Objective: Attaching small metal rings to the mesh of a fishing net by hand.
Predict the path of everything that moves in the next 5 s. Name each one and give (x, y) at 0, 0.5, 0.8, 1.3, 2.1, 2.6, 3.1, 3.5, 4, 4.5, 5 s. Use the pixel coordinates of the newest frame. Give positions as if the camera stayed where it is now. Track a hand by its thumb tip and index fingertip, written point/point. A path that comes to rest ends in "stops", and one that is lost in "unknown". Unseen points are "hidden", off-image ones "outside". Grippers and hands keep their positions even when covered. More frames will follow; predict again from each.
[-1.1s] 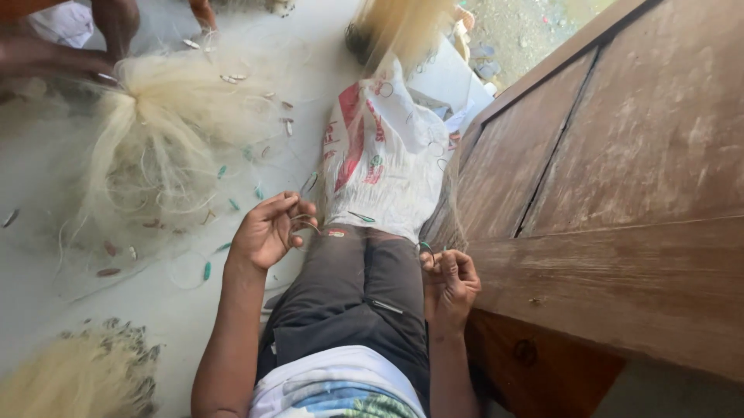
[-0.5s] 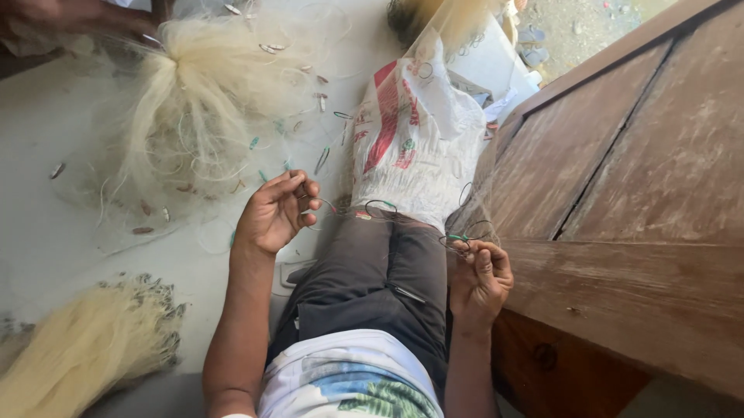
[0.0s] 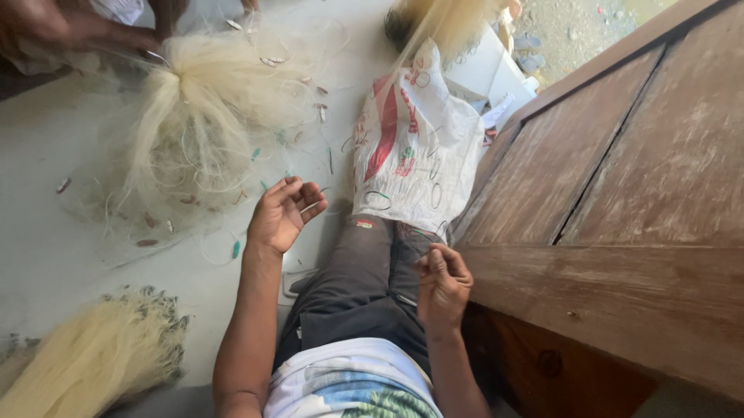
fine fishing net with metal rings: (393, 157) (403, 127) (397, 114) (364, 111) (416, 151) (412, 169) (408, 169) (405, 165) (401, 169) (403, 164) (405, 152)
left hand: (297, 183)/(298, 182) (332, 187)/(350, 207) (305, 194)/(307, 199) (243, 220)/(225, 213) (291, 196)/(285, 199) (293, 188)/(288, 195) (290, 193)/(276, 194) (288, 204)/(280, 199) (286, 209)/(268, 198) (286, 199)/(269, 189) (353, 230)/(361, 231)
right hand: (437, 253)/(435, 247) (351, 223)/(349, 219) (342, 221)/(338, 216) (366, 192)/(352, 192) (492, 233)/(486, 221) (483, 268)/(475, 254) (501, 275)/(494, 260) (500, 278)/(491, 264) (491, 277)/(483, 262) (488, 275)/(480, 260) (414, 235)/(408, 224)

